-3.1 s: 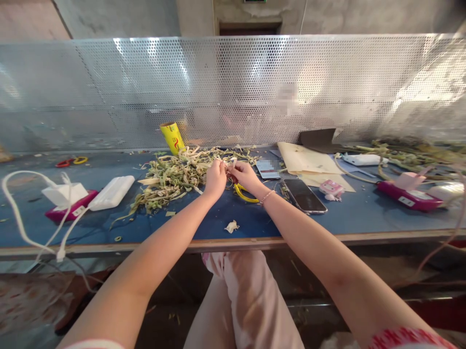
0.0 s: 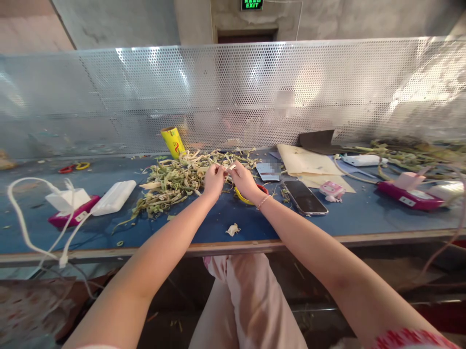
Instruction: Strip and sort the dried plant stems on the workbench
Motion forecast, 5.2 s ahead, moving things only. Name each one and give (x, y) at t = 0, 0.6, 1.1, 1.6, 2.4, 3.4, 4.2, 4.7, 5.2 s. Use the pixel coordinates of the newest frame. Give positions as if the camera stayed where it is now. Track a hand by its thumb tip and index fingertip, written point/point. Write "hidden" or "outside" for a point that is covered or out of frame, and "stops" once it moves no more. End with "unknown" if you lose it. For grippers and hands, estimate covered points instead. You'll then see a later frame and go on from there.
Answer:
right hand: (230, 170)/(232, 174) (236, 173)/(236, 177) (234, 167)/(236, 172) (234, 164)/(238, 171) (229, 166)/(236, 172) (235, 161)/(241, 168) (235, 163)/(239, 170) (233, 163)/(235, 169) (237, 160)/(240, 167)

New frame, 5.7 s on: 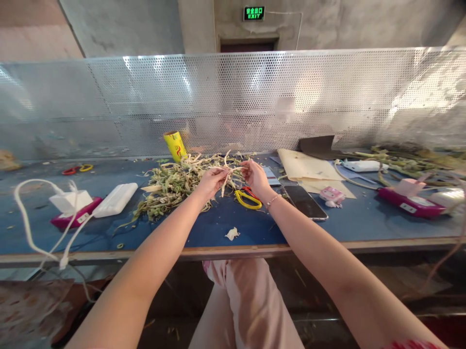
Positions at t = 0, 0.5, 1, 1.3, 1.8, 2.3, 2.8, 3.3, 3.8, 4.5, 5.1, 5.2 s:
left hand: (230, 171)/(228, 171) (231, 174)/(225, 175) (230, 170)/(229, 167) (235, 176)/(235, 170) (233, 175)/(237, 173) (235, 176)/(237, 178) (228, 169)/(227, 173) (220, 160)/(216, 174) (232, 173)/(226, 170) (230, 173)/(227, 170) (228, 177)/(227, 177) (228, 178)/(227, 177)
right hand: (248, 159)/(243, 165) (229, 175)/(233, 170) (232, 171)/(232, 171) (234, 170)/(232, 173) (236, 168)/(236, 173) (235, 170)/(235, 174) (234, 177)/(231, 170) (232, 179)/(232, 182) (231, 179)/(232, 180) (236, 175)/(236, 180) (235, 178)/(234, 180) (234, 178)/(234, 181)

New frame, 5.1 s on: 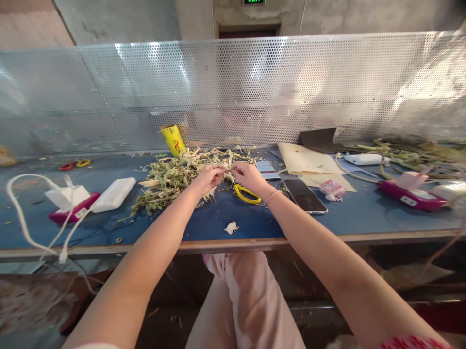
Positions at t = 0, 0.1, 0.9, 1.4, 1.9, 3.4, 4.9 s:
pale dried plant stem: (228, 171) (228, 171) (228, 168) (231, 162) (229, 165) (231, 164) (220, 163)
left hand: (226, 171)/(225, 171) (226, 173)/(225, 171) (228, 165)/(228, 169) (227, 162)/(226, 162) (229, 168)/(223, 160) (229, 166)/(226, 162) (212, 154)/(213, 159)
right hand: (233, 172)/(232, 175) (232, 172)/(232, 175) (231, 171)/(230, 173) (234, 165)/(234, 168) (235, 164)/(236, 159) (231, 168)/(231, 159) (243, 161)/(243, 143)

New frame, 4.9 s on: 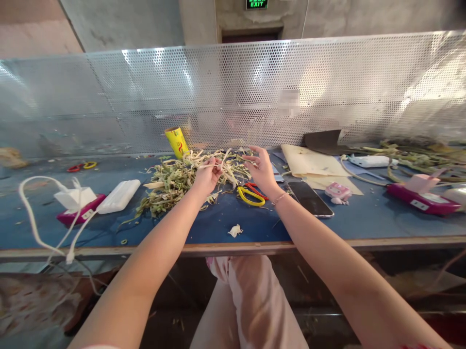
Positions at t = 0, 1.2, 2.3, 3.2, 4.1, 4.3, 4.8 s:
pale dried plant stem: (224, 165) (240, 160) (238, 164) (237, 168) (231, 167) (232, 167) (236, 166)
left hand: (216, 156)/(217, 161) (241, 175)/(236, 157) (237, 167)/(232, 174) (236, 171)/(233, 175) (232, 167)/(229, 171) (234, 169)/(229, 174) (238, 173)/(233, 173)
right hand: (247, 163)/(247, 145) (251, 166)/(241, 165) (240, 167)/(234, 162) (238, 164)/(241, 171) (236, 169)/(231, 170) (236, 171)/(230, 172) (240, 167)/(240, 166)

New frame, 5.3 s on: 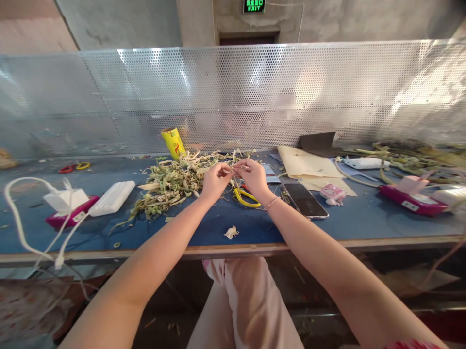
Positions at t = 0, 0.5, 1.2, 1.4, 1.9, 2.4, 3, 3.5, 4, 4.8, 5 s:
left hand: (235, 173)/(230, 172) (231, 170)/(231, 171) (227, 165)/(228, 168) (229, 166)/(229, 169) (231, 169)/(231, 172) (237, 174)/(234, 176) (229, 165)/(229, 170) (231, 166)/(227, 167) (233, 167)/(229, 170) (228, 177)/(226, 170) (229, 175)/(228, 170)
right hand: (234, 168)/(236, 168) (235, 167)/(239, 163) (238, 161)/(234, 164) (239, 160)/(235, 160) (232, 169)/(233, 166) (234, 168)/(241, 163) (230, 170)/(237, 170) (231, 170)/(235, 172) (230, 171)/(235, 173) (235, 171)/(235, 170) (235, 170)/(234, 170)

